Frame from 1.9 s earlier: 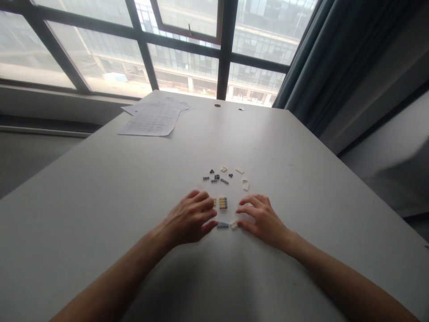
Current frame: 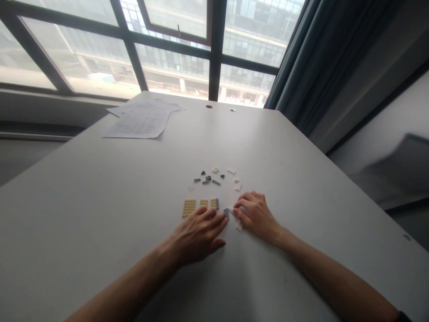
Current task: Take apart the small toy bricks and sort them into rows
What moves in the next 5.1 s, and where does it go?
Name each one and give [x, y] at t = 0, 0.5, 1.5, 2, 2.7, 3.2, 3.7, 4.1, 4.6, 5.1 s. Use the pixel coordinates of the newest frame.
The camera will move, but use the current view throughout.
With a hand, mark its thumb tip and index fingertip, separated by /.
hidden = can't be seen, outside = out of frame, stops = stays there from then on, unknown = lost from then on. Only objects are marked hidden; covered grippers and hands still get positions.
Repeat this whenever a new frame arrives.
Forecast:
long gray studded plate: [227, 214] [227, 212] [228, 213] [228, 210] [228, 204] stops
wide white studded plate: [239, 226] [239, 226] [239, 226] [239, 226] [239, 226] [239, 226] [236, 225] [241, 208] [235, 204] [235, 204]
left hand: [225, 241]/[228, 221] [225, 241]/[229, 221] [223, 239]/[229, 222] [210, 220]/[216, 212] [202, 209]/[206, 204] [190, 199]/[195, 194] [192, 201]/[197, 195] stops
right hand: [235, 210]/[236, 211] [235, 216]/[234, 215] [231, 220]/[229, 207] [230, 216]/[228, 206] [230, 209]/[229, 199] [232, 208]/[231, 200] [236, 234]/[239, 220] [242, 212]/[241, 206] [239, 207]/[236, 201] [240, 203]/[237, 195]

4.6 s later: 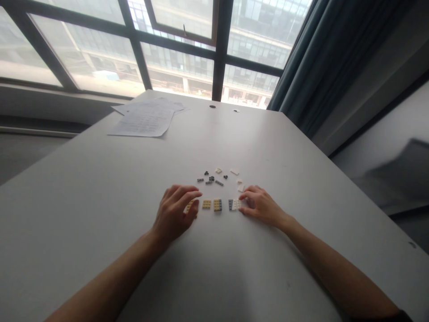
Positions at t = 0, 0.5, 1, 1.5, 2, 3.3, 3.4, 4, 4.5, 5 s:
long gray studded plate: [219, 183] [219, 183] [219, 183] [221, 183] hidden [229, 204] stops
left hand: [196, 201]/[201, 197] [197, 201]/[201, 197] [195, 189]/[196, 185] [227, 184]/[217, 180] [223, 172]/[223, 174] [230, 208]/[226, 203] stops
right hand: [242, 208]/[239, 202] [243, 204]/[240, 196] [249, 194]/[247, 189] [250, 193]/[248, 188] [250, 193]/[247, 189] [244, 207]/[239, 205] [243, 207]/[238, 205] [240, 208]/[237, 200] stops

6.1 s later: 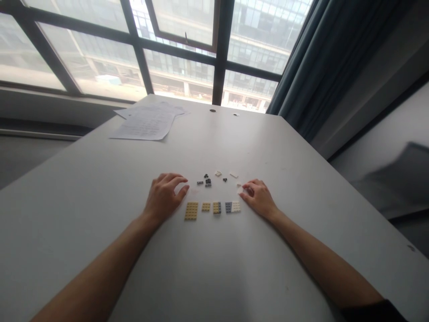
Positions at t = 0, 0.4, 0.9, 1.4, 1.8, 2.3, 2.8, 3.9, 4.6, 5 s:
wide smooth white tile: [241, 191] [247, 193] [242, 224] [239, 224] [239, 224] [239, 224] [239, 224] [239, 221] stops
narrow smooth white tile: [234, 175] [234, 175] [234, 175] [234, 175] [234, 175] [222, 194] [233, 220] stops
left hand: [187, 185]/[187, 182] [188, 186]/[189, 184] [190, 188]/[191, 185] [190, 188]/[191, 186] [190, 188]/[191, 186] [218, 206]/[222, 198] [230, 225]/[232, 224] [232, 236]/[237, 228] [233, 236]/[238, 226] [194, 187]/[195, 183]
right hand: [241, 193]/[242, 188] [251, 193]/[247, 193] [242, 232]/[239, 220] [238, 178]/[239, 174] [236, 176]/[234, 176] [221, 199]/[228, 199] [241, 216]/[241, 214] [243, 230]/[239, 226] [244, 229]/[239, 224] [248, 192]/[245, 187]

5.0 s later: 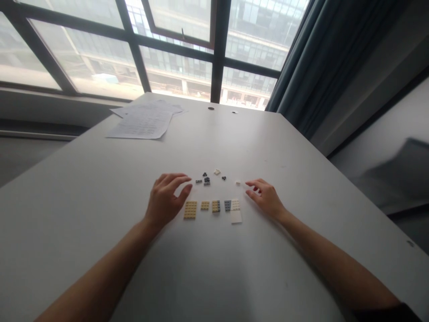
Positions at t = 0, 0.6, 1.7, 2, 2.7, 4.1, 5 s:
small white brick: [238, 182] [237, 190] [235, 198] stops
square white brick: [217, 172] [217, 172] [217, 172] [216, 173] [234, 189] hidden hidden
short gray studded plate: [198, 182] [198, 182] [198, 182] [198, 182] [198, 182] [199, 183] [212, 194]
short gray studded plate: [206, 184] [206, 184] [206, 184] [206, 184] [206, 184] [207, 184] [215, 194]
left hand: [192, 186]/[193, 182] [187, 183]/[188, 182] [187, 185]/[188, 184] [187, 185]/[189, 184] [187, 185]/[188, 184] [198, 185]/[201, 184] [211, 194]/[212, 196]
right hand: [248, 191]/[245, 186] [240, 190]/[237, 190] [228, 175]/[228, 173] [216, 172]/[218, 172] [236, 187]/[235, 187] [212, 184]/[206, 187] [216, 194]/[217, 195]

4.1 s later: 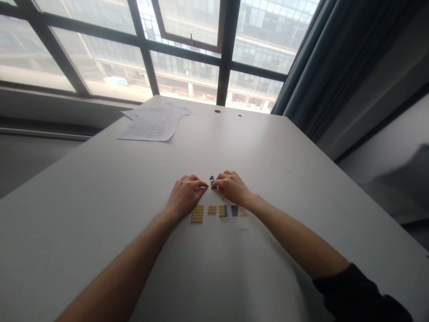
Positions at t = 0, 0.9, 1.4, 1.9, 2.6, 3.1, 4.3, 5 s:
short gray studded plate: [206, 186] [219, 198] stops
short gray studded plate: [214, 187] [222, 198] stops
square black brick: [212, 182] [212, 182] [212, 182] [212, 182] [214, 183] [210, 188] [212, 191] [213, 197]
small black corner brick: [231, 182] [231, 182] [231, 182] [231, 182] [231, 182] [229, 182] [219, 190] [218, 193]
left hand: [205, 188]/[208, 187] [218, 197]/[219, 200] [219, 198]/[219, 200] [218, 196]/[217, 198] [215, 183]/[216, 184] [209, 190]/[211, 186] [207, 189]/[215, 189] [210, 193]/[213, 195]
right hand: [219, 187]/[213, 189] [224, 198]/[224, 198] [225, 198]/[225, 201] [226, 198]/[226, 199] [238, 182]/[236, 181] [229, 181]/[230, 182] [222, 189]/[218, 188] [222, 192]/[218, 191]

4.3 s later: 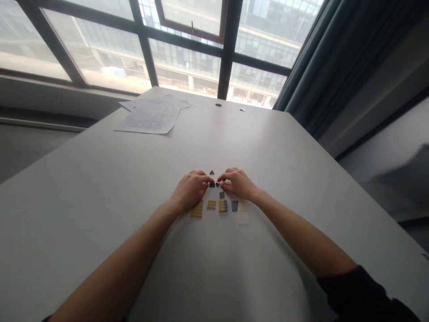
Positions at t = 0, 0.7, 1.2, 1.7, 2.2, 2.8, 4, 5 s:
small black corner brick: [212, 173] [212, 173] [212, 173] [212, 173] [212, 173] [212, 173] [211, 173] [212, 186]
left hand: [207, 183]/[214, 183] [210, 187]/[213, 190] [211, 193]/[216, 193] [211, 192]/[214, 193] [210, 192]/[211, 191] [210, 192]/[209, 192] [209, 175]/[212, 175] [209, 185]/[212, 187]

